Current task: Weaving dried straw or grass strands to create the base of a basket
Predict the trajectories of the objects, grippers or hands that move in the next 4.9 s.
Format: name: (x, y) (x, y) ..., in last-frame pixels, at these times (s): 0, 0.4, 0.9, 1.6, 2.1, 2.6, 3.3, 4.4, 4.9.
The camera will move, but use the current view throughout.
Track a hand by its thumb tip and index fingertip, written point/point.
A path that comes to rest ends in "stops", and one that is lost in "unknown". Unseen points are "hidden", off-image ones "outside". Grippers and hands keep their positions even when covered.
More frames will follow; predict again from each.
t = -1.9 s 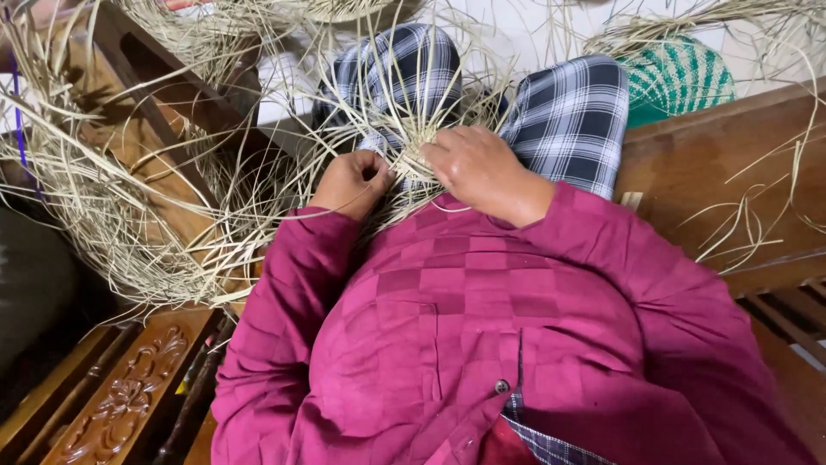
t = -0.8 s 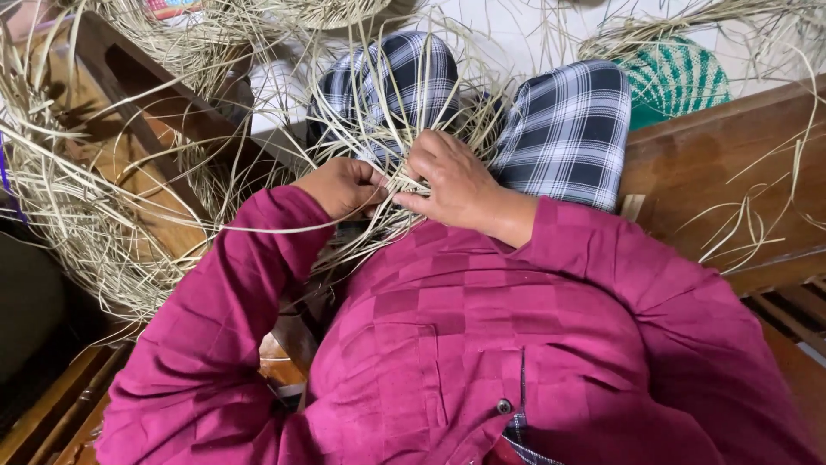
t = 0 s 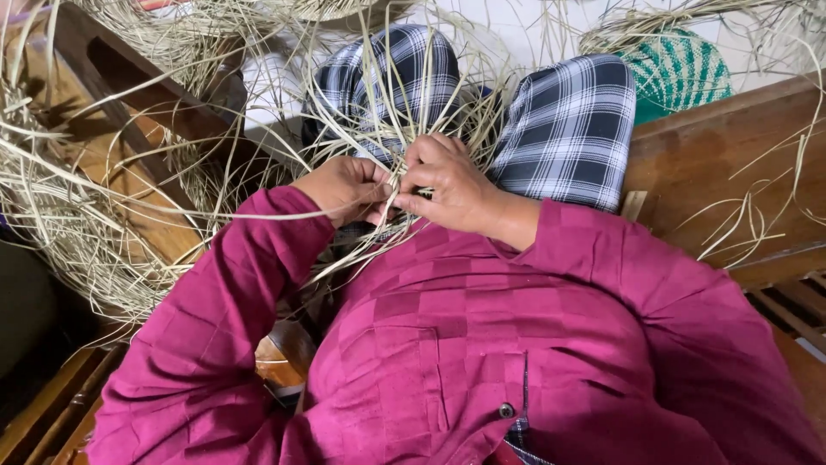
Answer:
woven straw basket base: (405, 171) (405, 169) (405, 168) (407, 166) (414, 166) (427, 164) (411, 160) (405, 163) (393, 168)
left hand: (397, 194)/(395, 193) (398, 190)/(395, 189) (402, 185)/(389, 194) (392, 186)/(393, 195) (392, 182)/(390, 190) (398, 178)/(387, 191) (385, 171)/(383, 179) stops
right hand: (394, 201)/(408, 196) (396, 200)/(408, 193) (406, 193)/(413, 192) (416, 181)/(421, 186) (441, 193)/(447, 191) (594, 149)/(605, 160) (417, 190)/(405, 182) (421, 200)/(405, 191) (362, 170)/(369, 165)

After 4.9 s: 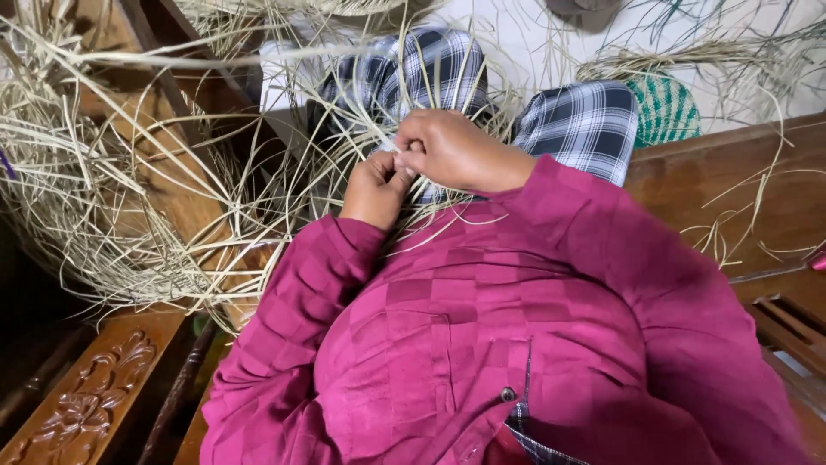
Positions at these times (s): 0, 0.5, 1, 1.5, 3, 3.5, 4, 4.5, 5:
woven straw basket base: (426, 161) (431, 165) (442, 167) (447, 149) (444, 146) (450, 138) (450, 145) (459, 153) (456, 157)
left hand: (412, 164)/(409, 174) (411, 167)/(409, 179) (416, 164)/(417, 170) (430, 162)/(429, 168) (429, 151)/(422, 162) (429, 144)/(427, 158) (433, 144)/(425, 157) (441, 147)/(431, 157) (440, 149)/(433, 159)
right hand: (399, 159)/(406, 156) (438, 188)/(448, 190) (451, 166)/(450, 165) (443, 172)/(449, 170) (428, 136)/(426, 135) (463, 161)/(466, 164) (456, 166)/(466, 161) (450, 127)/(441, 132) (439, 147)/(441, 135)

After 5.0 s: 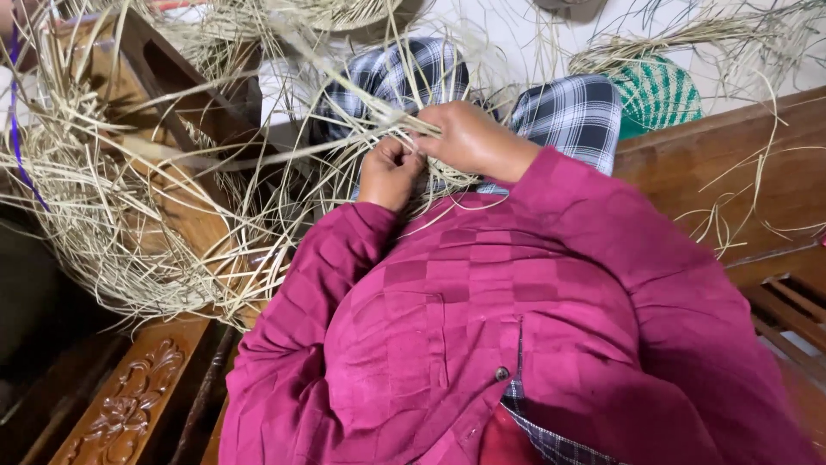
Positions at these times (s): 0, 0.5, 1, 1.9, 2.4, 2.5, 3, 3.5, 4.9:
woven straw basket base: (436, 163) (445, 157) (438, 155) (447, 155) (439, 152) (438, 150) (438, 148) (432, 152) (456, 150)
left hand: (422, 155)/(417, 165) (420, 149)/(417, 160) (418, 149)/(411, 161) (423, 150)/(410, 165) (427, 141)/(413, 150) (429, 129)/(410, 147) outside (345, 136)/(329, 118) (460, 211)/(467, 175)
right hand: (416, 156)/(418, 144) (444, 146)/(441, 148) (445, 158)/(449, 161) (448, 143)/(435, 125) (462, 173)/(460, 174) (460, 175)/(457, 174) (463, 173)/(458, 174) (456, 182)/(451, 173) (470, 173)/(468, 163)

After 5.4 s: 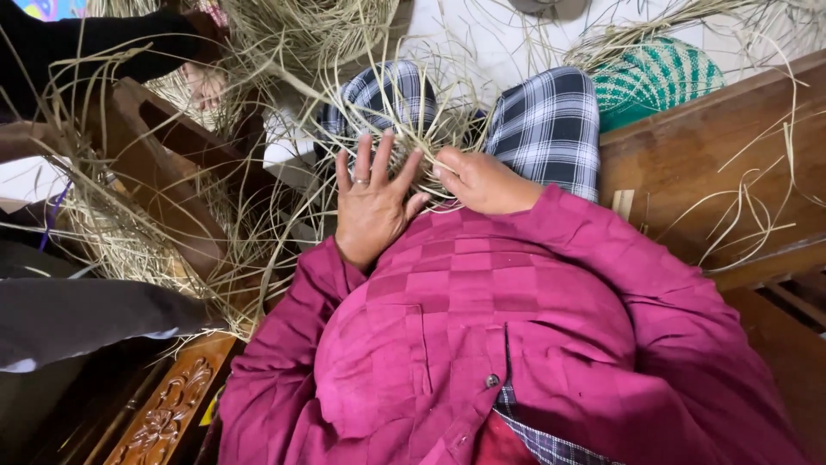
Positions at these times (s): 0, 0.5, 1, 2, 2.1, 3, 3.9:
woven straw basket base: (419, 155) (421, 159) (418, 159) (432, 149) (438, 148) (418, 153) (418, 153)
left hand: (428, 194)/(419, 152) (432, 195)/(418, 156) (429, 195)/(418, 152) (448, 184)/(436, 129) (450, 184)/(435, 128) (54, 263)/(57, 270) (34, 157)/(9, 144)
right hand: (437, 175)/(439, 170) (477, 141)/(470, 144) unknown

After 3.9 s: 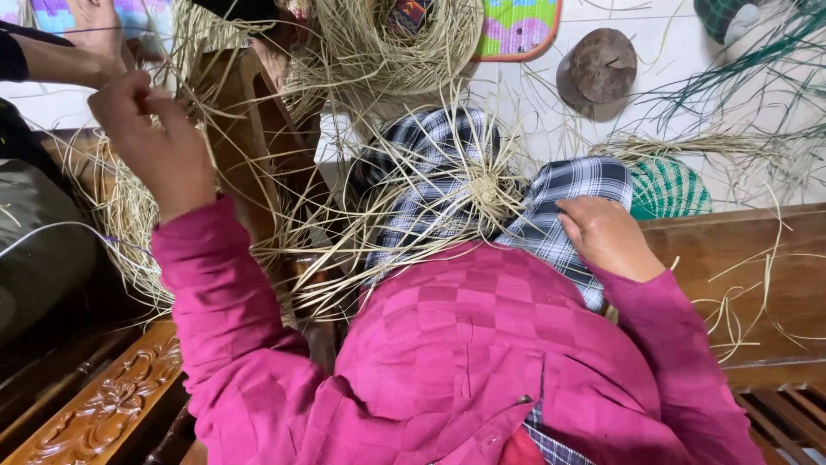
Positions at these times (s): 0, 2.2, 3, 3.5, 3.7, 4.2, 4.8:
bundle of dried straw: (139, 220) (147, 196) (159, 200) (163, 191) stops
left hand: (162, 93)/(149, 75) (254, 171)/(248, 181) (249, 182)/(254, 187) (254, 184)/(260, 190) (251, 187)/(254, 180) (253, 195)/(220, 175) (263, 195)/(218, 174)
right hand: (560, 219)/(558, 202) outside/(259, 36) unknown

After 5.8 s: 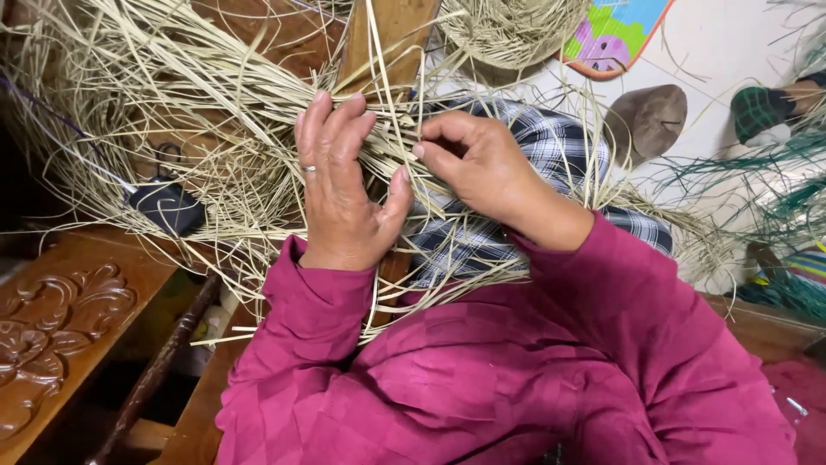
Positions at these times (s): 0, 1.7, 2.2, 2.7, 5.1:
single long straw strand: (410, 139) hidden hidden (703, 260) (714, 252)
left hand: (396, 164)/(369, 118) (427, 181)/(435, 122) (650, 196)/(690, 185) (673, 260)/(662, 262) (658, 225)/(660, 242)

